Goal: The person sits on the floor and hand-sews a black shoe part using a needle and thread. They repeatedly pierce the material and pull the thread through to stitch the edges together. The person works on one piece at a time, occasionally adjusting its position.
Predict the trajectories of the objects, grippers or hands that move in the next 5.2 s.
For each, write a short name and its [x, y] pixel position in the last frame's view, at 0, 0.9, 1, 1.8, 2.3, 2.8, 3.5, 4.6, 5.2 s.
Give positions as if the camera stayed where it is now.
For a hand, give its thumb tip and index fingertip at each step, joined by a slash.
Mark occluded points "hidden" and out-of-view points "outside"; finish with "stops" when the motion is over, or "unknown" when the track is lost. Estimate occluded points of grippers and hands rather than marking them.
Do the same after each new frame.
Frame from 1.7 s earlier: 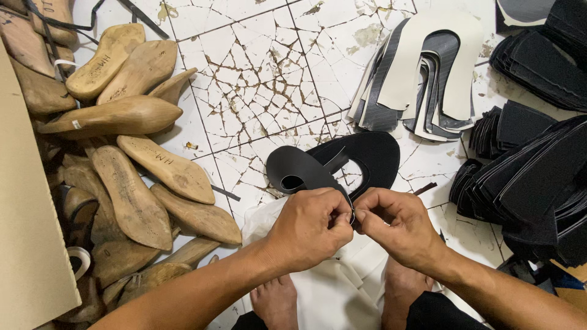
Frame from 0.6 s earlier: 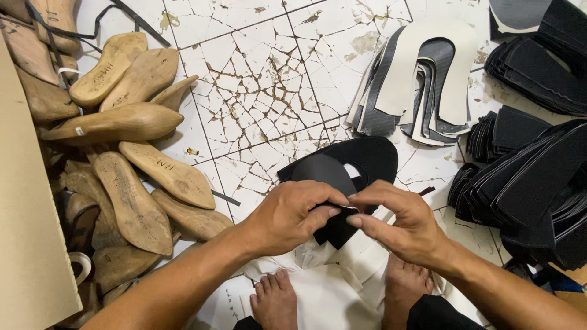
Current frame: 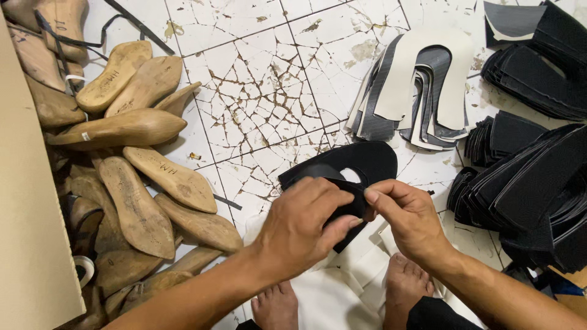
black curled shoe upper piece: [332, 185] [344, 194] [344, 192] [341, 186] [336, 183] stops
left hand: [351, 217]/[345, 193] [336, 218]/[339, 212] [337, 219]/[339, 215] [335, 223]/[337, 215] [337, 223]/[337, 214] [336, 221]/[336, 212] [337, 221]/[336, 212] [347, 209]/[348, 204] [349, 212]/[343, 211]
right hand: [372, 197]/[364, 201] [353, 228]/[347, 224] [351, 231]/[349, 226] [356, 226]/[348, 228] [356, 225]/[349, 229] [356, 225]/[349, 228] [356, 225]/[349, 229] [361, 209]/[360, 209] [360, 213]/[357, 212]

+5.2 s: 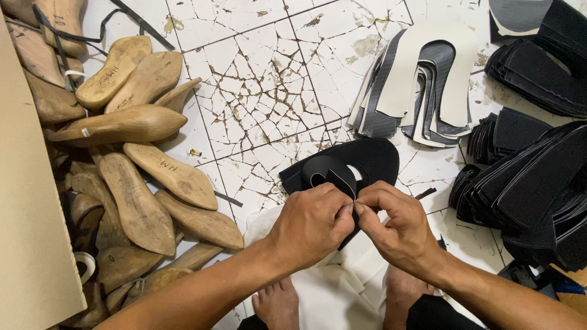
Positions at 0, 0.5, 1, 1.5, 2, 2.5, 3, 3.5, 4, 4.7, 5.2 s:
left hand: [350, 211]/[344, 209] [348, 210]/[344, 209] [347, 211]/[341, 211] [346, 216]/[341, 215] [346, 217]/[343, 218] [345, 207]/[343, 207] [344, 208]/[342, 205] [345, 210]/[339, 209] [342, 213]/[334, 213] [339, 215]/[334, 216] [340, 219]/[335, 220]

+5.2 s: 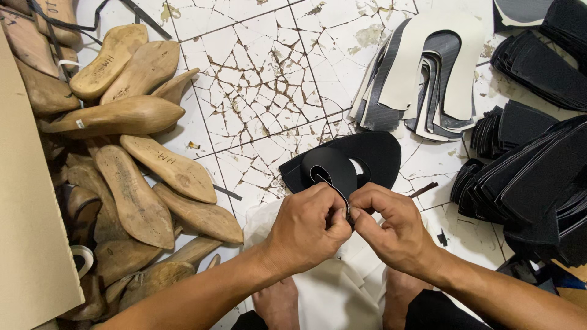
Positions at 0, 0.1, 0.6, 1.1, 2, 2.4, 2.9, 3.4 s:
left hand: [340, 213]/[336, 215] [340, 212]/[334, 213] [342, 212]/[337, 211] [344, 211]/[338, 210] [337, 211]/[336, 209] [339, 215]/[336, 210] [343, 213]/[342, 201] [346, 218]/[343, 211]
right hand: [355, 214]/[354, 215] [355, 213]/[354, 215] [357, 212]/[355, 214] [355, 211]/[355, 212] [355, 212]/[351, 205] [356, 212]/[351, 204] [358, 213]/[355, 203] [361, 212]/[358, 200]

